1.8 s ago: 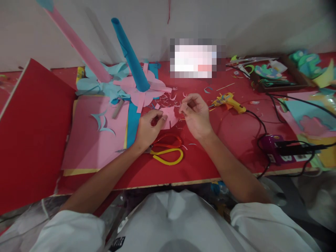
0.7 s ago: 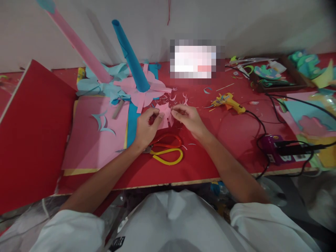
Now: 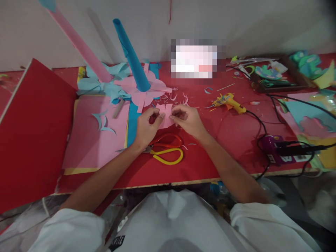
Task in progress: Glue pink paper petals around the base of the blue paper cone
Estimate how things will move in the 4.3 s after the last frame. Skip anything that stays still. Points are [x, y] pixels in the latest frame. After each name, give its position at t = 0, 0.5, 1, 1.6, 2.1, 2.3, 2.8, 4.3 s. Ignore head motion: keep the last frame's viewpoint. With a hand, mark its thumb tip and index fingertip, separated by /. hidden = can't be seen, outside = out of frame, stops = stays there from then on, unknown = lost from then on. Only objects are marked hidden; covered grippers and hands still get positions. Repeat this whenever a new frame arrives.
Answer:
left hand: [167, 112]/[159, 119] [167, 113]/[160, 119] [169, 113]/[161, 120] [170, 114]/[161, 120] [170, 114]/[161, 121] [170, 114]/[161, 121] [170, 114]/[160, 121] [157, 107]/[155, 118]

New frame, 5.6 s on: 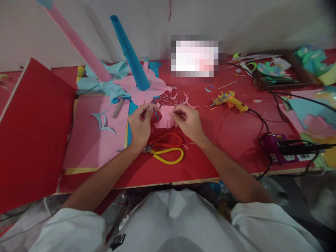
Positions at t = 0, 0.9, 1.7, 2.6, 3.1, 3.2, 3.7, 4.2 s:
left hand: [154, 104]/[157, 110] [161, 109]/[153, 114] [156, 106]/[150, 119] [168, 113]/[162, 119] [170, 114]/[161, 120] [170, 114]/[162, 120] [170, 114]/[160, 118] [170, 113]/[160, 115]

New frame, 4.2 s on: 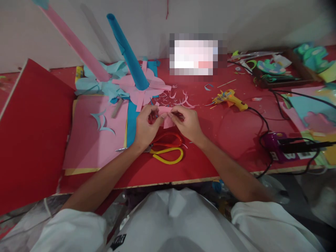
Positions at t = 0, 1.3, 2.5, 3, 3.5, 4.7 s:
left hand: [168, 113]/[159, 115] [155, 107]/[150, 123] [158, 107]/[154, 116] [161, 109]/[156, 111] [158, 107]/[154, 113] [159, 108]/[152, 112]

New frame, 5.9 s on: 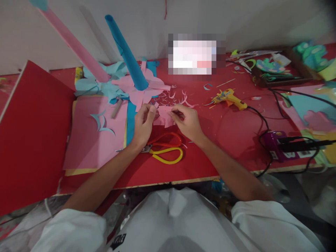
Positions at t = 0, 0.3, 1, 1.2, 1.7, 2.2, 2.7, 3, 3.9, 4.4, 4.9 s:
left hand: [157, 107]/[157, 114] [168, 115]/[162, 116] [164, 111]/[156, 108] [162, 109]/[154, 110] [157, 107]/[154, 115] [154, 106]/[154, 118] [160, 108]/[154, 111] [155, 107]/[153, 114] [158, 106]/[154, 110] [157, 107]/[154, 110] [149, 103]/[149, 118]

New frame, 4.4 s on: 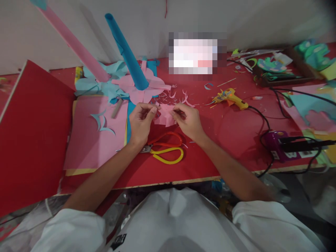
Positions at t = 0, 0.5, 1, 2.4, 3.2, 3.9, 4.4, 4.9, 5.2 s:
left hand: [158, 106]/[154, 110] [150, 103]/[149, 118] [160, 107]/[153, 110] [168, 114]/[160, 117] [167, 114]/[160, 119] [159, 107]/[153, 108] [160, 108]/[155, 113] [159, 108]/[155, 117] [156, 107]/[152, 122]

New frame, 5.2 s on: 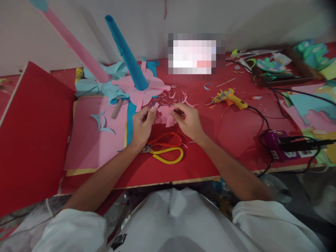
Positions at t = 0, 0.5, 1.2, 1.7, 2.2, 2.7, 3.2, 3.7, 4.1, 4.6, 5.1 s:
left hand: [156, 107]/[152, 122] [154, 106]/[155, 117] [166, 112]/[163, 115] [166, 113]/[160, 119] [167, 114]/[161, 120] [169, 115]/[162, 116] [168, 115]/[161, 120] [167, 116]/[163, 117] [168, 115]/[160, 119] [165, 111]/[158, 109] [162, 109]/[157, 114]
right hand: [168, 112]/[169, 113] [168, 112]/[169, 113] [167, 112]/[171, 115] [165, 115]/[173, 120] [165, 113]/[174, 119] [166, 114]/[175, 120] [167, 115]/[174, 121] [165, 115]/[172, 121] [167, 112]/[174, 120] [169, 110]/[176, 118] [171, 108]/[178, 117]

